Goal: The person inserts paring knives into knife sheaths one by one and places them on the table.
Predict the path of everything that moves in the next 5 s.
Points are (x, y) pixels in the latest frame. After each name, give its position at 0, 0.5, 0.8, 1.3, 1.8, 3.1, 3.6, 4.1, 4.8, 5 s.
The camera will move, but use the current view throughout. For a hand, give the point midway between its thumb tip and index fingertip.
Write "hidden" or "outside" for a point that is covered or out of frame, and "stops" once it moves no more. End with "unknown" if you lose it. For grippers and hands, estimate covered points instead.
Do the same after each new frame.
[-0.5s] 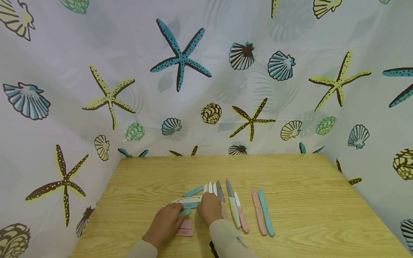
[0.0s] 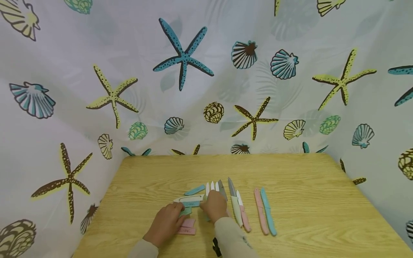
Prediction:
green-handled paring knife: (206, 199) (212, 200) (219, 210) (223, 223) (224, 224) (222, 227) (219, 231) (238, 216) (279, 214) (279, 214)
green knife sheath: (185, 211) (186, 209) (189, 206) (195, 207) (195, 208) (209, 219) (208, 223) (225, 202) (274, 200) (274, 200)
left hand: (188, 209) (190, 207) (192, 203) (198, 203) (199, 206) (209, 213) (208, 216) (194, 195) stops
right hand: (207, 201) (215, 205) (224, 215) (228, 224) (229, 225) (222, 224) (220, 228) (240, 216) (277, 217) (277, 218)

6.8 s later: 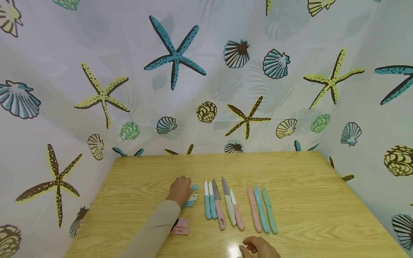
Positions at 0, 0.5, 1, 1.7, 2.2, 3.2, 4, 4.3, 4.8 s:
blue knife sheath: (190, 189) (190, 188) (191, 186) (189, 183) (188, 192) (184, 200) (189, 200) stops
left hand: (192, 186) (194, 187) (192, 182) (192, 181) (191, 188) (187, 196) (191, 197) stops
right hand: (240, 239) (236, 242) (232, 243) (224, 227) (220, 212) (208, 201) (204, 201) stops

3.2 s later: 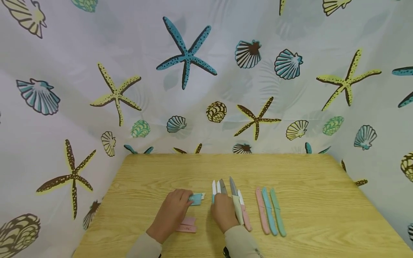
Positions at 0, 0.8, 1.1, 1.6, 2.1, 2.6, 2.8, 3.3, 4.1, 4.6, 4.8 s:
blue-handled paring knife: (214, 198) (213, 197) (211, 198) (209, 199) (210, 199) (211, 197) (219, 203) (236, 226) (231, 229) stops
blue knife sheath: (193, 198) (198, 198) (198, 199) (198, 200) (197, 200) (196, 201) (195, 201) (202, 203) (203, 206) stops
left hand: (195, 194) (200, 195) (200, 196) (199, 196) (200, 197) (199, 198) (198, 198) (204, 200) (206, 203) stops
right hand: (216, 200) (212, 200) (212, 199) (211, 200) (212, 201) (215, 201) (221, 205) (238, 228) (235, 231) stops

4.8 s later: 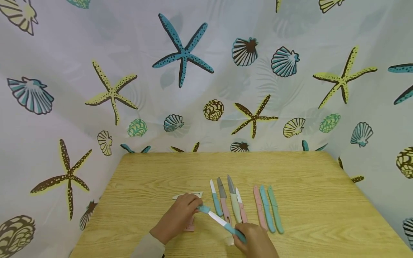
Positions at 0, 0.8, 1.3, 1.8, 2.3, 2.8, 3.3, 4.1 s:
blue-handled paring knife: (230, 228) (225, 228) (223, 227) (225, 228) (225, 227) (236, 222) (284, 209) (287, 212)
blue knife sheath: (201, 208) (206, 215) (210, 218) (212, 218) (213, 218) (220, 209) (274, 192) (282, 197)
left hand: (203, 205) (208, 212) (211, 213) (213, 213) (214, 213) (210, 200) (201, 202) (201, 202)
right hand: (233, 230) (229, 229) (226, 227) (225, 227) (226, 225) (240, 222) (283, 211) (285, 214)

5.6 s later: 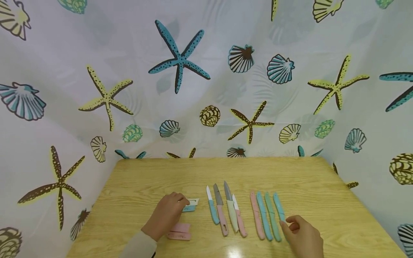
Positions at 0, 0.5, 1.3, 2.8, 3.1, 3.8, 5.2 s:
cream knife sheath: (187, 202) (187, 202) (186, 202) (186, 203) (187, 202) (187, 203) (195, 216)
left hand: (189, 202) (187, 198) (188, 199) (186, 199) (190, 200) (192, 201) (196, 213)
right hand: (282, 218) (273, 231) (268, 236) (259, 246) unknown

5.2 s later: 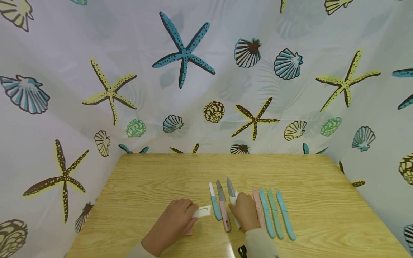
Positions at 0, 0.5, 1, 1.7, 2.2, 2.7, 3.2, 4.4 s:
cream-handled steel knife: (233, 202) (232, 201) (232, 201) (242, 199) (243, 210) (240, 229) (235, 238) (237, 241)
right hand: (232, 200) (232, 200) (233, 200) (242, 200) (244, 212) (240, 229) (235, 238) (240, 240)

